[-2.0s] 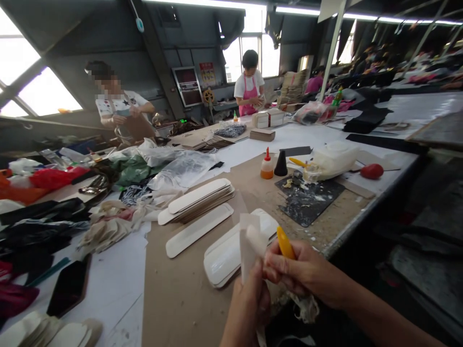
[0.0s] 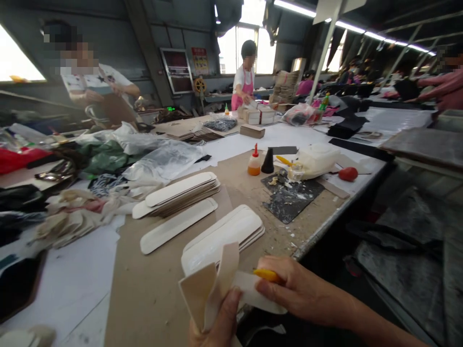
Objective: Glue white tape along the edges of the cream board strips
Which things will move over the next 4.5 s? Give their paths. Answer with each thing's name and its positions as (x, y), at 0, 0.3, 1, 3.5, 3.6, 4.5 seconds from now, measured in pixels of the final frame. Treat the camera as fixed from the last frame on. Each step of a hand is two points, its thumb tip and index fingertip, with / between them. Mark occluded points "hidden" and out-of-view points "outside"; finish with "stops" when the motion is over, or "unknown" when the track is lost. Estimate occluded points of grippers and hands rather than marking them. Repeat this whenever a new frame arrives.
yellow-handled glue brush: (273, 277) (261, 260) (204, 243) (261, 214) stops
bunch of white tape strips: hidden (222, 311) (190, 318) hidden hidden (170, 277)
single white tape strip: (257, 292) (275, 294) (232, 251) (223, 250) (226, 250) (223, 256)
cream board strip: (221, 240) (221, 240) (221, 240) (221, 240) (221, 240) (219, 249)
right hand: (253, 286)/(269, 294) (241, 269)/(261, 276) (199, 255)/(207, 252) (255, 216)/(259, 219) (256, 217)/(259, 220) (254, 219)/(252, 220)

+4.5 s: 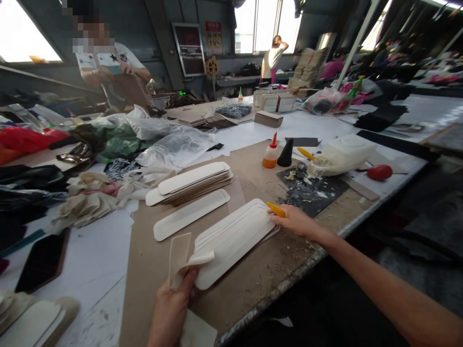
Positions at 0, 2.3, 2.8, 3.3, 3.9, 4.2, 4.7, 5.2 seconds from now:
yellow-handled glue brush: (280, 212) (300, 205) (302, 207) (311, 209) (303, 220) (301, 227) (299, 240) (294, 244)
bunch of white tape strips: (184, 268) hidden hidden hidden (171, 281) (170, 275) (169, 274) (162, 278)
single white tape strip: (236, 251) (237, 250) (241, 248) (249, 246) (243, 249) (241, 252) (238, 264) (232, 267)
cream board strip: (234, 245) (233, 243) (236, 243) (243, 241) (238, 244) (236, 247) (233, 256) (228, 258)
right hand: (272, 217)/(268, 216) (277, 210)/(287, 216) (280, 215)/(287, 217) (286, 211)/(297, 218) (283, 219)/(296, 230) (279, 228)/(291, 237) (277, 242)/(292, 257) (271, 246)/(286, 257)

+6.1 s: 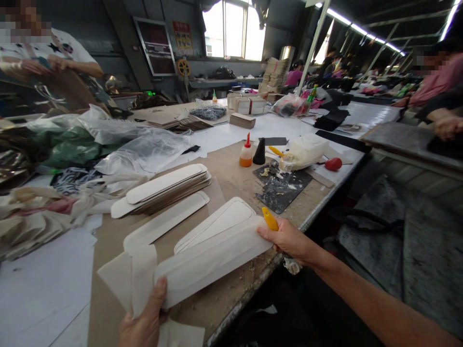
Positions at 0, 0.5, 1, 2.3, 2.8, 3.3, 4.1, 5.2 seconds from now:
yellow-handled glue brush: (273, 227) (286, 230) hidden (284, 225) (283, 224) (277, 223) (262, 214) (259, 219)
bunch of white tape strips: (141, 284) (151, 281) (158, 287) (159, 284) (160, 283) (158, 288) (133, 286) (123, 293)
single white tape strip: (218, 269) (228, 263) (234, 258) (230, 264) (229, 265) (226, 261) (214, 249) (212, 263)
cream board strip: (215, 260) (224, 256) (232, 250) (226, 256) (225, 257) (223, 253) (212, 241) (210, 254)
left hand: (165, 275)/(162, 280) (177, 272)/(174, 275) (168, 273)/(178, 292) (187, 278)/(180, 279) (189, 276)/(183, 276) (186, 278)/(181, 276) (162, 266)/(162, 280) (146, 273)/(152, 276)
right hand: (254, 229)/(256, 230) (270, 214)/(273, 230) unknown

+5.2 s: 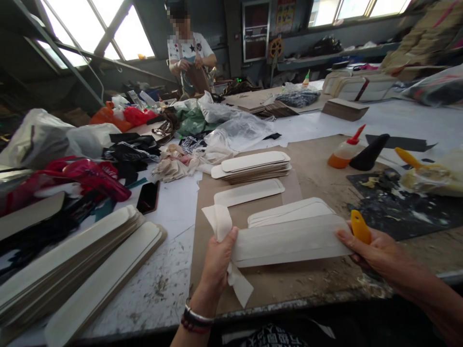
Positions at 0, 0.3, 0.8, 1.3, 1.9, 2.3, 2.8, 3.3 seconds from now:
yellow-handled glue brush: (362, 235) (363, 236) (359, 238) (364, 237) (367, 237) (360, 235) (358, 224) (345, 215)
bunch of white tape strips: (223, 231) (218, 235) (216, 238) (215, 249) (214, 244) (218, 241) (218, 240) (218, 245)
single white tape strip: (291, 250) (290, 252) (288, 255) (290, 251) (281, 252) (281, 247) (286, 242) (281, 233)
cream board strip: (290, 240) (290, 242) (287, 244) (289, 240) (275, 242) (276, 240) (280, 236) (275, 225)
left hand: (241, 227)/(238, 231) (235, 231)/(236, 236) (234, 239)/(230, 238) (237, 244)/(233, 238) (238, 242)/(232, 238) (241, 240)/(235, 242) (245, 239)/(238, 239) (240, 239)/(232, 234)
right hand: (334, 228)/(348, 245) (334, 228)/(344, 245) (331, 233)/(341, 250) (333, 229)/(343, 242) (341, 223)/(346, 236) (330, 229)/(335, 230) (332, 220)/(340, 226) (316, 207)/(329, 219)

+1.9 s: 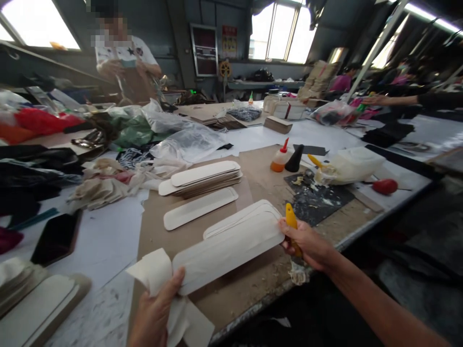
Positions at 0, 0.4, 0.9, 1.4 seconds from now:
yellow-handled glue brush: (293, 228) (290, 227) (287, 219) (277, 213)
single white tape strip: (231, 262) (233, 256) (235, 251) (231, 242)
cream board strip: (229, 253) (231, 249) (233, 244) (228, 235)
left hand: (186, 267)/(181, 262) (191, 262)/(188, 265) (194, 261)/(189, 261) (190, 261)/(183, 257)
right hand: (275, 221)/(282, 231) (269, 228)/(275, 227) (269, 220)/(277, 222) (255, 211)/(268, 219)

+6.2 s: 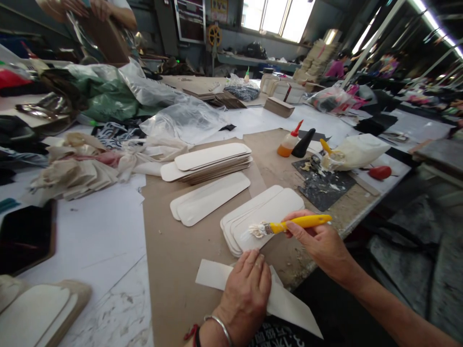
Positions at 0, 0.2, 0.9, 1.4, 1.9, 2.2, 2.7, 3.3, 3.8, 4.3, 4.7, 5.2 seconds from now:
yellow-handled glue brush: (288, 226) (302, 213) (319, 200) (324, 207) (290, 232) (283, 233) (296, 219) (350, 179) (332, 190) (313, 184) (325, 180) (317, 176)
cream board strip: (268, 219) (268, 219) (268, 219) (268, 219) (268, 219) (268, 219) (278, 213) (291, 202) (287, 205) (267, 212) (264, 219) (264, 219)
left hand: (265, 277)/(270, 265) (263, 276)/(270, 265) (268, 278)/(271, 271) (263, 275)/(266, 266) (264, 279)/(269, 268) (263, 277)/(268, 267) (254, 270)/(265, 260) (251, 267)/(259, 259) (253, 267)/(259, 259) (257, 268)/(261, 259) (256, 272)/(260, 261) (256, 273)/(260, 261)
right hand: (287, 223)/(285, 222) (302, 209)/(300, 210) (315, 201)/(311, 198) (318, 209)/(313, 205) (287, 234)/(282, 228) (282, 235)/(278, 232) (298, 213)/(294, 216) (345, 173)/(342, 177) (320, 191)/(324, 199) (299, 189)/(305, 193) (314, 172)/(313, 183) (315, 161)/(308, 173)

